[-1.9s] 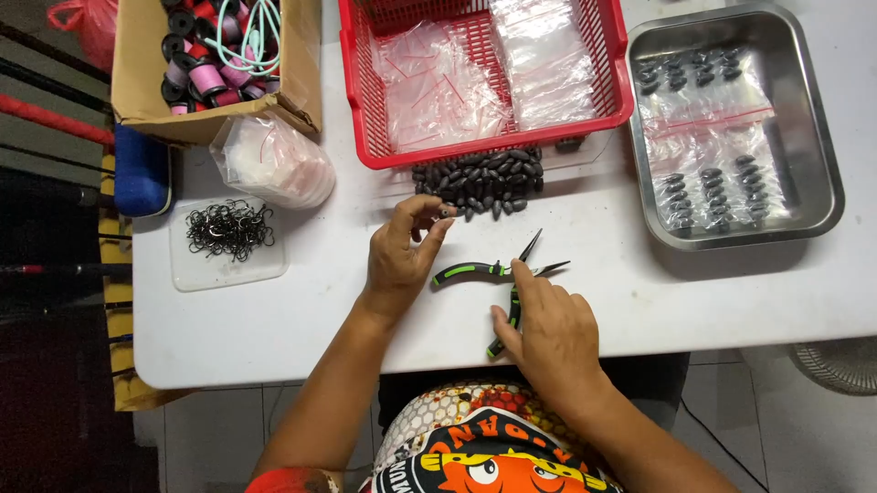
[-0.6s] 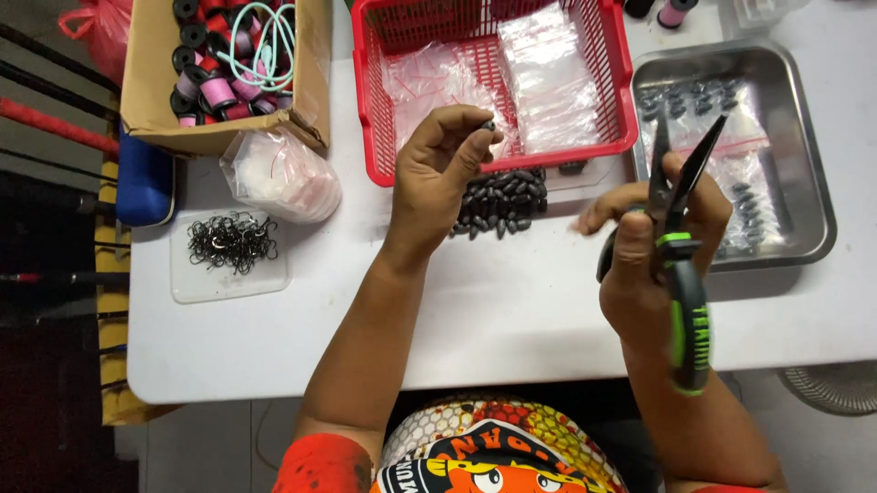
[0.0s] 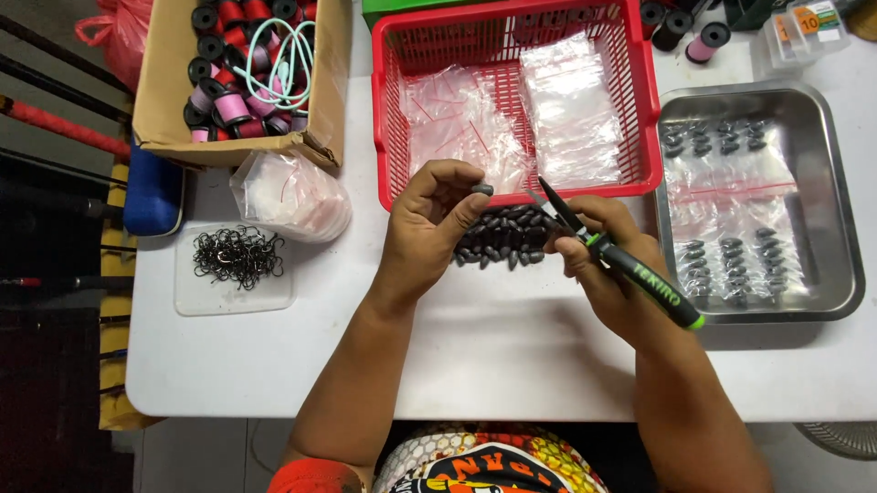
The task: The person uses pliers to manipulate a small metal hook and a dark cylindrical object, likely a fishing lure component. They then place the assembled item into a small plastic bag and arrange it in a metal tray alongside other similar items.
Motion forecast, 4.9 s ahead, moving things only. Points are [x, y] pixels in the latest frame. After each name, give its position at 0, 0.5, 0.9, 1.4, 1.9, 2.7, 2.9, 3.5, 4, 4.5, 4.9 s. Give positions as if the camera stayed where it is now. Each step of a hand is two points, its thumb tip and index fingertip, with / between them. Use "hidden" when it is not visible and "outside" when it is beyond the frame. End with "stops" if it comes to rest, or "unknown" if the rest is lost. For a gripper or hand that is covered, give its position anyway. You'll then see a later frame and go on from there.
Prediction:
black and green needle-nose pliers: [598, 245] [586, 261] [582, 263] [579, 264] [580, 268] [577, 263] [578, 265] [639, 253] [636, 251] [633, 247] [635, 244]
dark oval fishing sinker: [481, 190] [502, 204] [502, 205] [502, 209] [503, 213] [502, 212] [504, 215] [491, 198] [491, 200] [491, 200] [503, 208]
left hand: [482, 195]/[477, 172] [501, 207]/[505, 184] [502, 208]/[509, 188] [507, 215]/[512, 198] [507, 215]/[508, 209] [513, 221]/[512, 206] [510, 214]/[509, 212] [486, 195]/[496, 186] [485, 190]/[499, 188] [492, 201]/[493, 187] [508, 213]/[501, 200]
right hand: [563, 235]/[567, 200] [562, 239]/[555, 219] [562, 236]/[554, 216] [563, 236]/[552, 217] [555, 243]/[545, 224] [558, 237]/[546, 219] [556, 242]/[544, 224] [614, 222]/[613, 204] [609, 220]/[609, 205] [610, 217]/[609, 202] [609, 212]/[607, 196]

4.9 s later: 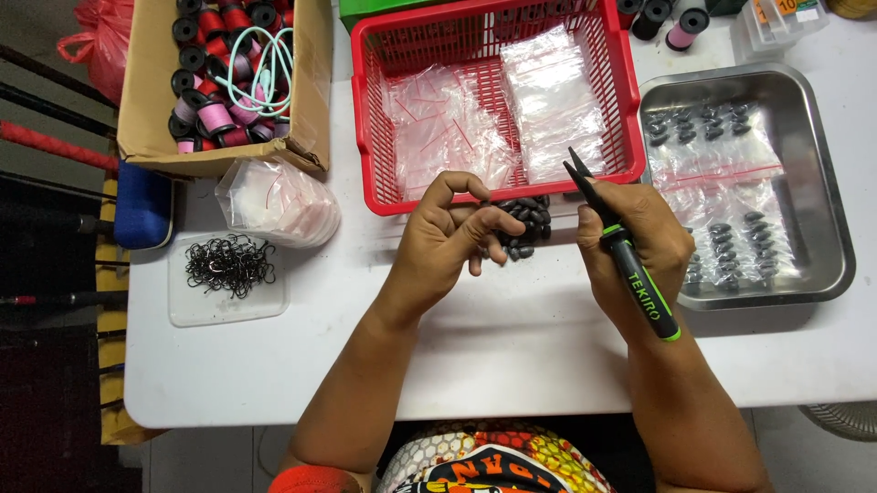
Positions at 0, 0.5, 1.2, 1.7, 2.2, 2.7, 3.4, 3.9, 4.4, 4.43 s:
black and green needle-nose pliers: [614, 233] [612, 233] [609, 231] [607, 232] [614, 239] [452, 319] [414, 313] [421, 298] stops
dark oval fishing sinker: [485, 204] [500, 211] [498, 205] [498, 205] [488, 200] [350, 175] [413, 193] [427, 193] [492, 209] [491, 209]
left hand: [490, 208]/[483, 196] [508, 221]/[500, 198] [504, 209]/[497, 191] [506, 210]/[500, 193] [494, 203]/[486, 189] [360, 179]/[336, 167] [420, 203]/[403, 186] [435, 198]/[422, 186] [494, 218]/[483, 205] [496, 218]/[485, 205]
right hand: [590, 202]/[586, 187] [591, 203]/[587, 189] [587, 202]/[584, 190] [585, 203]/[581, 189] [587, 209]/[585, 192] [454, 306]/[432, 291] [418, 283]/[413, 281] [446, 246]/[436, 239] [635, 171]/[637, 152] [637, 170]/[637, 154]

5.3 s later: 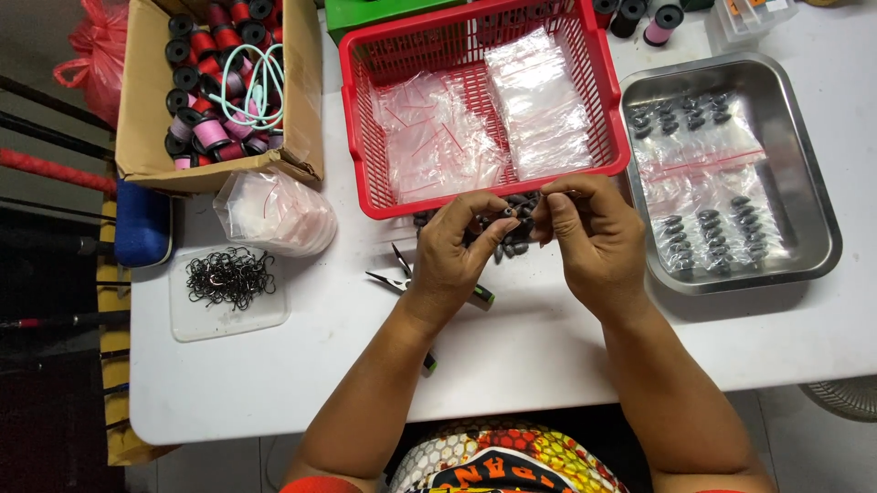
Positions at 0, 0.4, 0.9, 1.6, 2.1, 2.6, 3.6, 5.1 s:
dark oval fishing sinker: [510, 212] [520, 219] [525, 223] [520, 227] [529, 238] [528, 244] [519, 235] [519, 237]
thin metal wire: [539, 212] [535, 219] [536, 227] [532, 247] [542, 253] [537, 245] [515, 253] [530, 254]
left hand: [514, 219]/[505, 204] [526, 223]/[522, 203] [517, 222]/[528, 214] [513, 224]/[528, 222] [524, 236]/[536, 228] [533, 250]/[539, 236] [524, 241]/[521, 231] [531, 246]/[522, 231]
right hand: [554, 193]/[543, 193] [544, 194]/[533, 191] [547, 189]/[537, 186] [533, 196]/[530, 204] [536, 193]/[534, 201] [533, 191]/[524, 204] [515, 203]/[512, 217] [515, 204]/[514, 217]

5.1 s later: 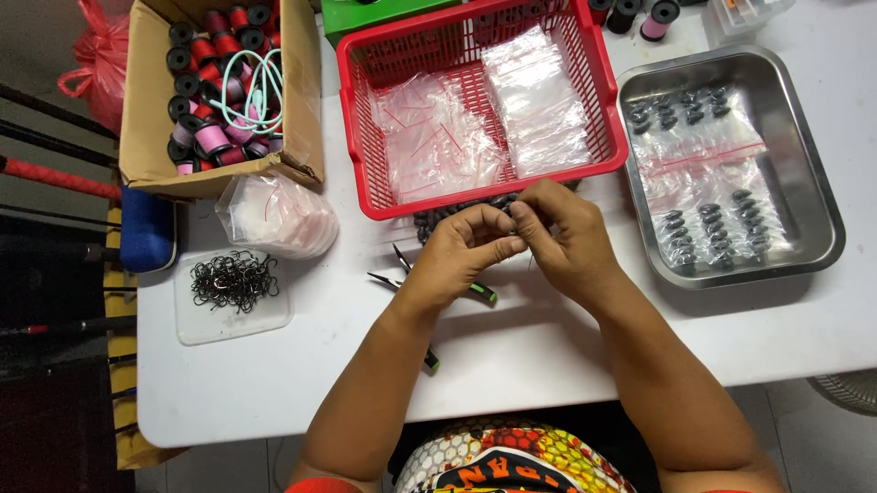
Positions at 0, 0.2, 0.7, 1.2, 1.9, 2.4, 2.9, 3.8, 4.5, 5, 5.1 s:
right hand: [513, 201]/[512, 214] [534, 185]/[531, 200] [517, 195]/[518, 214] [537, 182]/[536, 197] [539, 180]/[540, 194] [541, 180]/[541, 192] [540, 182]/[536, 197] [519, 196]/[522, 211] [522, 195]/[524, 210] [530, 191]/[529, 207] [535, 189]/[534, 206]

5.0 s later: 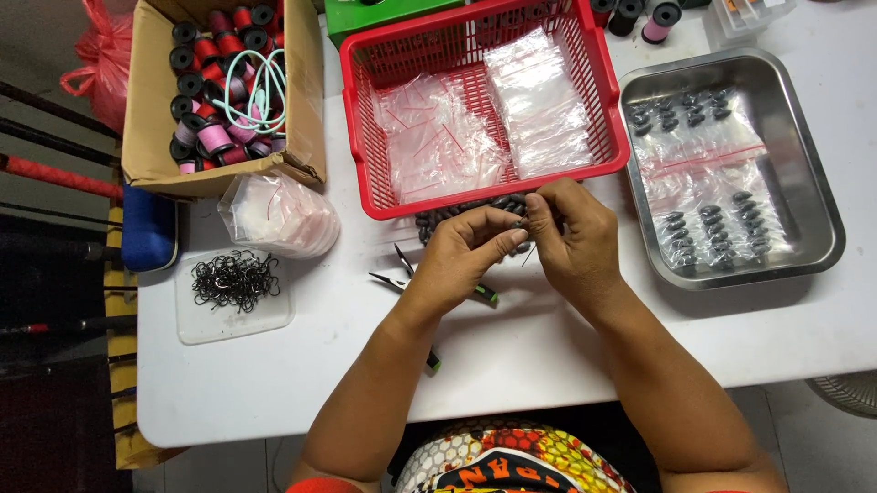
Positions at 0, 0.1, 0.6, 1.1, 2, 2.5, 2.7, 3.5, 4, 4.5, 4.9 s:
right hand: [532, 192]/[532, 208] [538, 190]/[536, 207] [520, 196]/[520, 211] [536, 187]/[535, 204] [512, 201]/[517, 217] [521, 191]/[526, 214] [522, 192]/[528, 214] [530, 188]/[530, 211] [515, 198]/[515, 222] stops

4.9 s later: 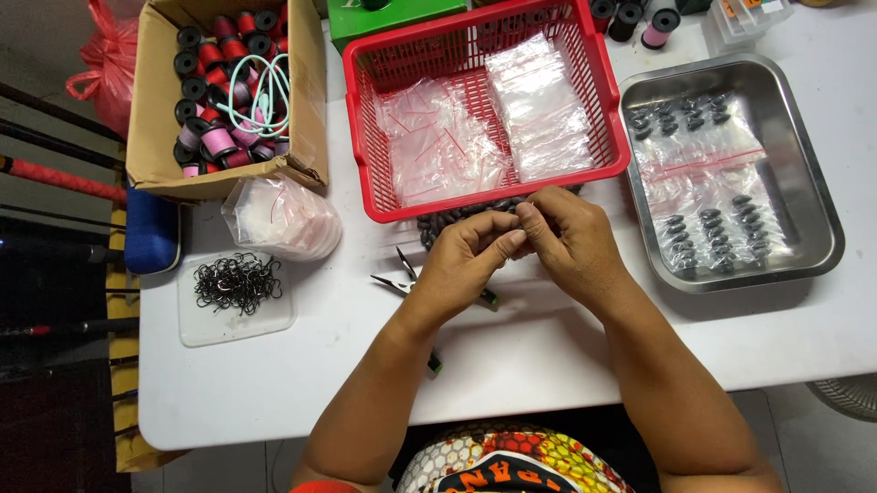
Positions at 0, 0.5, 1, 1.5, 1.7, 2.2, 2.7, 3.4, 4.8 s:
right hand: [522, 199]/[522, 222] [524, 196]/[525, 214] [533, 195]/[538, 211] [546, 185]/[548, 206] [535, 192]/[538, 214] [539, 188]/[544, 209] [516, 205]/[525, 230] [528, 197]/[528, 237] [520, 202]/[522, 241]

